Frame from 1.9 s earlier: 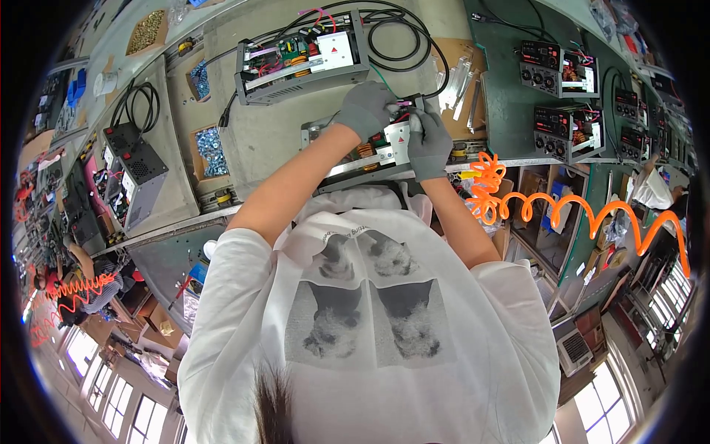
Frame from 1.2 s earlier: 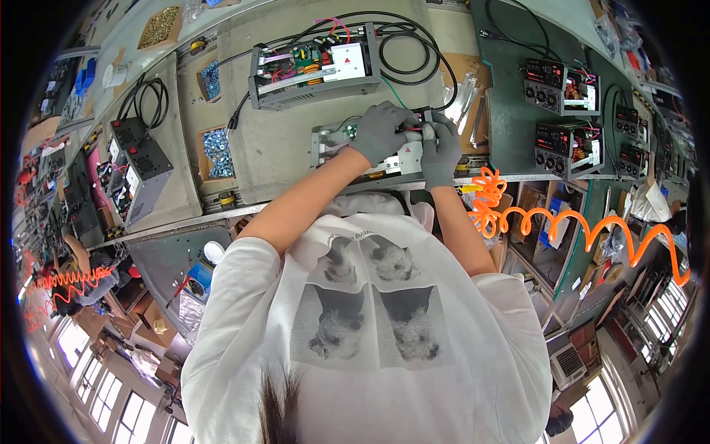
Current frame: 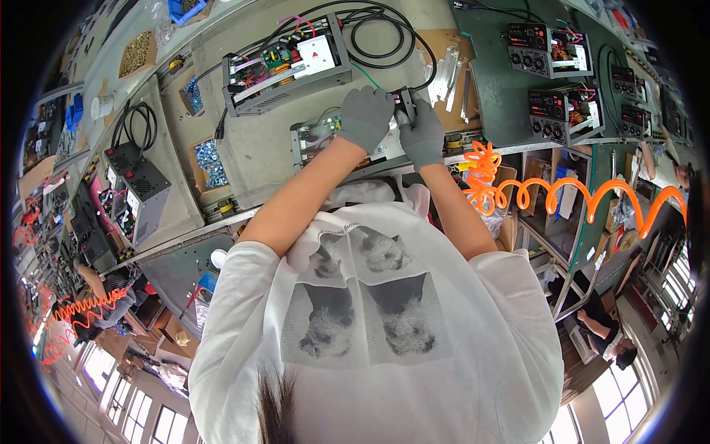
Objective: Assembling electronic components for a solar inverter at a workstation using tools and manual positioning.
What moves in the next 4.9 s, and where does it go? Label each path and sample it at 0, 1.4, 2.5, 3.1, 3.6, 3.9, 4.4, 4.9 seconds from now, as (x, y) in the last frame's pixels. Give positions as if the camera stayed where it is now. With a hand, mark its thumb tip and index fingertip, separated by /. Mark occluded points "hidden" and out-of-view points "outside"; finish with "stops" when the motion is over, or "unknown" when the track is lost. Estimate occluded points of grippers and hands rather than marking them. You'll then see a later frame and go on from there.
open inverter unit with power cord: (287, 67) (287, 67) (287, 67) (287, 67) (287, 67) (287, 67) (294, 71) (305, 73)
left hand: (380, 113)/(381, 105) (376, 116)/(379, 104) (369, 113)/(372, 102) (374, 112)/(376, 102) (339, 73)/(326, 59) (220, 65)/(200, 64) (231, 70)/(227, 70) (282, 41)/(264, 25)
right hand: (400, 113)/(413, 94) (396, 111)/(407, 92) (395, 109)/(405, 91) (395, 110)/(403, 98) (399, 114)/(407, 100) (368, 63)/(377, 44) (335, 35)/(346, 20) (345, 41)/(352, 25)

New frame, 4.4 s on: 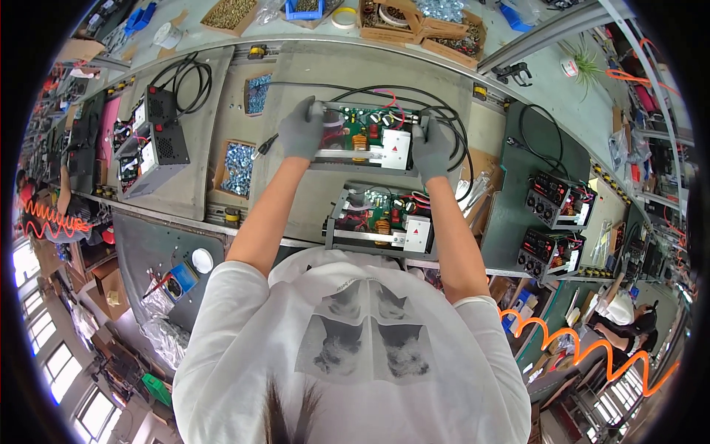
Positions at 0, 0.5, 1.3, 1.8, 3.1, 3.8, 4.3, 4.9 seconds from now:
open inverter unit with power cord: (364, 137) (372, 144) (370, 145) (375, 145) stops
left hand: (319, 105)/(313, 100) (380, 114)/(375, 89) (358, 112)/(356, 110) (351, 123)/(349, 112) (388, 115)/(393, 105) (393, 111)/(390, 108) (380, 107)/(377, 104) (384, 113)/(381, 108)
right hand: (415, 128)/(428, 118) (422, 140)/(434, 128) (391, 117)/(389, 110) (396, 117)/(401, 111) (405, 119)/(402, 112) (397, 121)/(401, 112) (404, 124)/(408, 115) (410, 125)/(417, 117)

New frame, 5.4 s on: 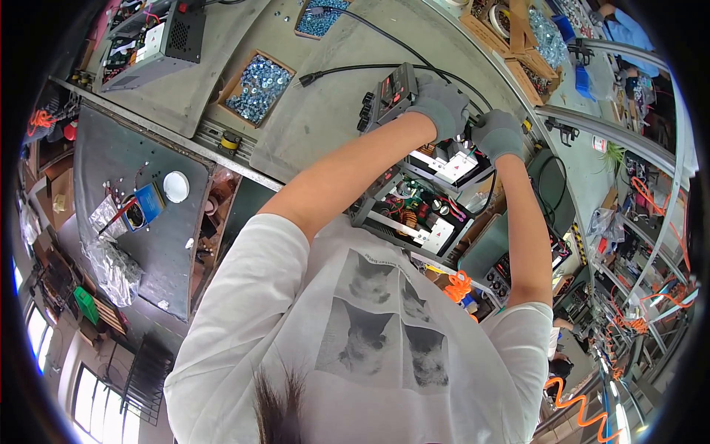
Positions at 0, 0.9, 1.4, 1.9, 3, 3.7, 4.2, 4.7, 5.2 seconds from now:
open inverter unit with power cord: (430, 133) (429, 135) (429, 136) (430, 133) (425, 119) stops
left hand: (461, 112)/(455, 106) (464, 114)/(458, 107) (462, 114)/(456, 109) (462, 113)/(457, 105) (453, 117)/(461, 109) (468, 115)/(473, 113) (469, 105)/(472, 102) (463, 110)/(468, 109) (464, 111)/(469, 110)

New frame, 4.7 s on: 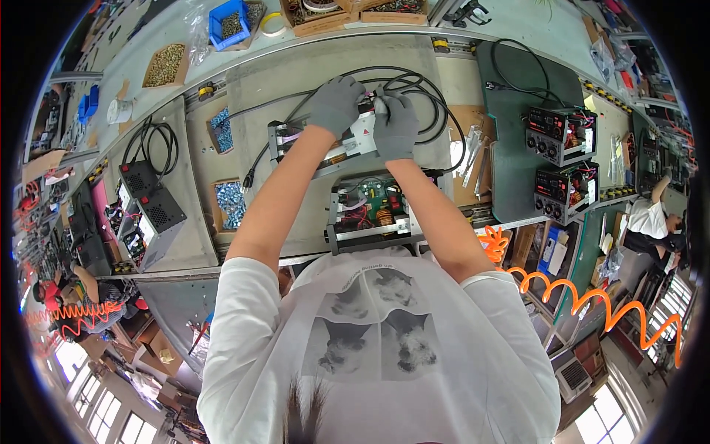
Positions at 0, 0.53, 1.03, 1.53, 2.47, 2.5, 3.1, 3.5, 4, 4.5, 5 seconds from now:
open inverter unit with power cord: (326, 138) (335, 137) (339, 140) (340, 136) (335, 141) (335, 140) (333, 142) (331, 141) (322, 136) (319, 136) (348, 140)
left hand: (356, 99)/(361, 93) (358, 99)/(363, 93) (364, 104)/(366, 95) (358, 96)/(360, 91) (350, 106)/(357, 99) (349, 106)/(356, 98) (355, 111)/(358, 101) (363, 109)/(365, 101) (255, 93)/(251, 80) (257, 148)/(243, 143) (267, 204)/(242, 193)
right hand: (380, 102)/(384, 99) (386, 103)/(388, 94) (376, 102)/(379, 99) (388, 99)/(399, 93) (375, 103)/(386, 104) (374, 102)/(386, 104) (379, 101)/(389, 106) (379, 104)/(388, 109) (388, 105)/(396, 109) (388, 106)/(398, 110) (422, 130)/(423, 126)

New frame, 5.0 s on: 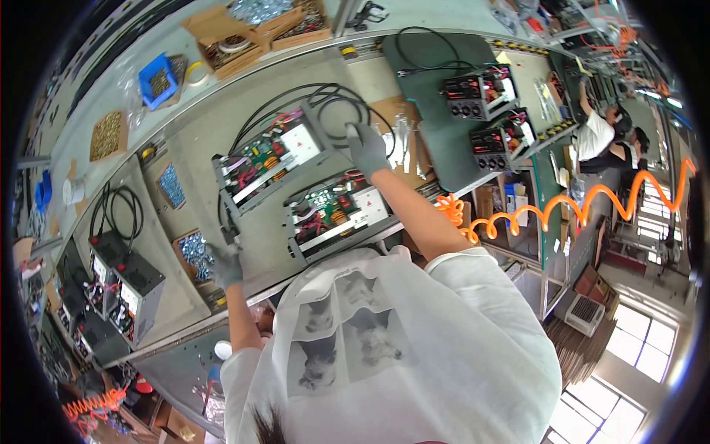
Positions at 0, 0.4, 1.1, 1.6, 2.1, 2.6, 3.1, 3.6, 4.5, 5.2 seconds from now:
open inverter unit with power cord: (336, 214) (336, 214) (467, 152) (512, 137) stops
open inverter unit with power cord: (272, 158) (272, 158) (430, 102) (488, 99) stops
open inverter unit with power cord: (131, 300) (131, 300) (131, 300) (131, 300) (131, 300) (131, 300) (134, 307) (157, 292) (279, 244) (293, 245)
open inverter unit with power cord: (108, 264) (108, 264) (108, 264) (108, 264) (108, 264) (108, 264) (108, 269) (123, 246) (260, 148) (259, 162)
gray conveyor pallet: (288, 184) (301, 175) (418, 138) (475, 112) stops
gray conveyor pallet: (136, 266) (136, 266) (136, 266) (136, 266) (136, 266) (133, 277) (137, 278) (154, 261) (274, 173) (275, 190)
left hand: (230, 246)/(204, 242) (245, 236)/(229, 229) (358, 196)/(335, 174) (330, 211)/(327, 196) (261, 277)/(254, 273) (204, 300)/(188, 306) (210, 296)/(199, 300) (245, 277)/(233, 283) (329, 247)/(321, 228) (288, 257)/(285, 246)
right hand: (348, 130)/(349, 127) (394, 163)/(390, 153) (409, 205)/(407, 196) (376, 215)/(372, 209) (333, 215)/(330, 215) (320, 227)/(318, 227) (302, 248)/(303, 243) (309, 253)/(311, 247) (352, 220)/(362, 197) (329, 189)/(331, 170)

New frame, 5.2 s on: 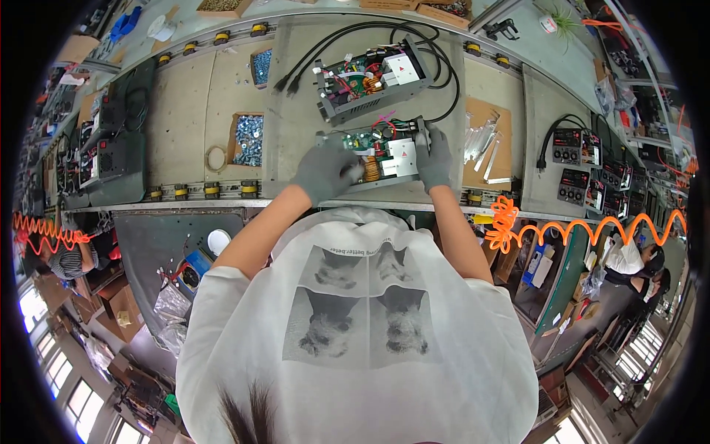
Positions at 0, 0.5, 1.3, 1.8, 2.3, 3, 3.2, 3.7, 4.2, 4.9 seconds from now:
open inverter unit with power cord: (375, 153) (375, 160) (381, 166) (380, 168) (384, 172) (384, 174) (380, 174) (374, 170) stops
left hand: (351, 171)/(353, 162) (367, 131)/(361, 130) (381, 144)/(403, 124) (386, 133)/(387, 124) (396, 133)/(396, 125) (396, 133)/(395, 129) (395, 134)/(394, 127) (399, 135)/(393, 133) stops
right hand: (418, 137)/(426, 123) (388, 122)/(390, 121) (415, 141)/(420, 130) (409, 134)/(416, 125) (413, 134)/(412, 129) (417, 139)/(416, 132) (421, 144)/(423, 138) (418, 145)/(426, 142) stops

